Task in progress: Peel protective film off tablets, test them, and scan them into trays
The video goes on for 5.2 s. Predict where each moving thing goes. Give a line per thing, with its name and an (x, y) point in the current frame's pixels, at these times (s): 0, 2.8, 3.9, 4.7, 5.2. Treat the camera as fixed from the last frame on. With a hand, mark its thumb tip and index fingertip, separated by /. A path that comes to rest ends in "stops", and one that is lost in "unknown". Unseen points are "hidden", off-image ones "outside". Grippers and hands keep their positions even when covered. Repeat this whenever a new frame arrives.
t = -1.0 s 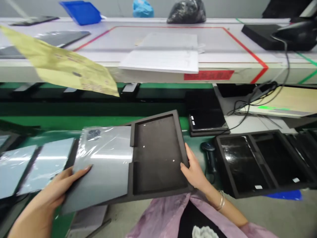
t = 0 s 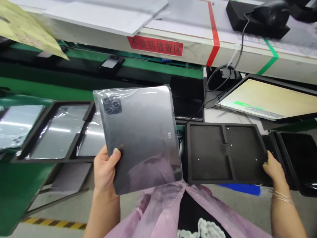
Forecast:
gray tablet with protective film: (141, 138) (143, 141) (153, 141) hidden hidden
black two-slot foam tray: (226, 153) (168, 142) stops
gray tablet with protective film: (93, 136) (93, 136) (42, 124) (140, 142) (145, 143)
left hand: (122, 149)/(120, 143) (22, 101)/(33, 105) (17, 117)/(27, 115) (25, 93)/(24, 95) unknown
right hand: (263, 159)/(268, 152) (159, 134)/(165, 133) (165, 128)/(171, 130) (133, 140)/(143, 129) unknown

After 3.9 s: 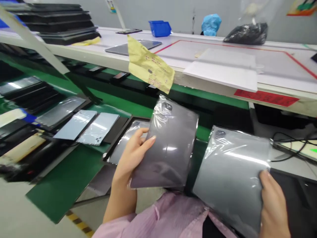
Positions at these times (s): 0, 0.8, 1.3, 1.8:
gray tablet with protective film: (167, 145) (236, 181) (237, 182) (239, 184)
left hand: (160, 138)/(155, 134) (201, 133)/(201, 134) unknown
right hand: (258, 170)/(255, 171) (270, 191)/(269, 178) unknown

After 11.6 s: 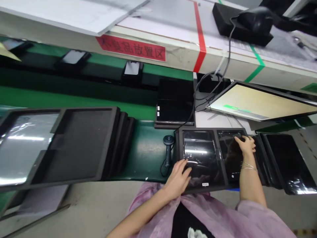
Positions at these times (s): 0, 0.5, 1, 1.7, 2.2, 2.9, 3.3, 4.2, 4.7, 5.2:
handheld barcode scanner: (168, 149) (168, 151) (222, 186) (232, 220) (285, 207) (234, 186) (166, 147) (164, 153) stops
gray tablet with protective film: (26, 147) (26, 147) (26, 147) (26, 147) (26, 147) (26, 147) (26, 147) (14, 148) (9, 157) outside
left hand: (187, 176)/(191, 169) (173, 157)/(170, 156) outside/(216, 197) (193, 209)/(188, 208) (228, 222)/(233, 217) (185, 185)/(181, 187) (107, 164)/(106, 152) (45, 139)/(40, 137) (31, 145)/(30, 129) outside
right hand: (234, 137)/(241, 136) (236, 134)/(243, 134) (213, 191)/(214, 186) (223, 211)/(225, 203) (275, 203)/(274, 184) (232, 185)/(232, 162) (160, 148)/(172, 137) (122, 148)/(133, 135) (112, 157)/(114, 140) outside/(28, 129)

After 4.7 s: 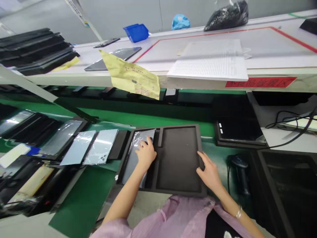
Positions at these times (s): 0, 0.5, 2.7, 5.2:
gray tablet with protective film: (138, 156) (118, 142) (223, 171) hidden
black two-slot foam tray: (158, 159) (158, 159) (158, 159) outside
left hand: (150, 150)/(148, 138) (116, 149)/(111, 148) (161, 143)/(162, 148) (303, 203)/(270, 175)
right hand: (200, 168)/(198, 152) (191, 172)/(188, 141) (258, 172)/(248, 158) unknown

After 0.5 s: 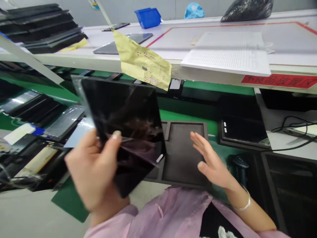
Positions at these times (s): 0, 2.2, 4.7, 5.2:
gray tablet with protective film: (124, 129) (228, 164) hidden (243, 191)
black two-slot foam tray: (167, 153) (167, 153) outside (304, 189)
left hand: (124, 134)/(119, 132) (171, 132)/(171, 137) (302, 208)/(270, 178) (172, 141)/(165, 143)
right hand: (197, 165)/(196, 135) (267, 172)/(256, 158) unknown

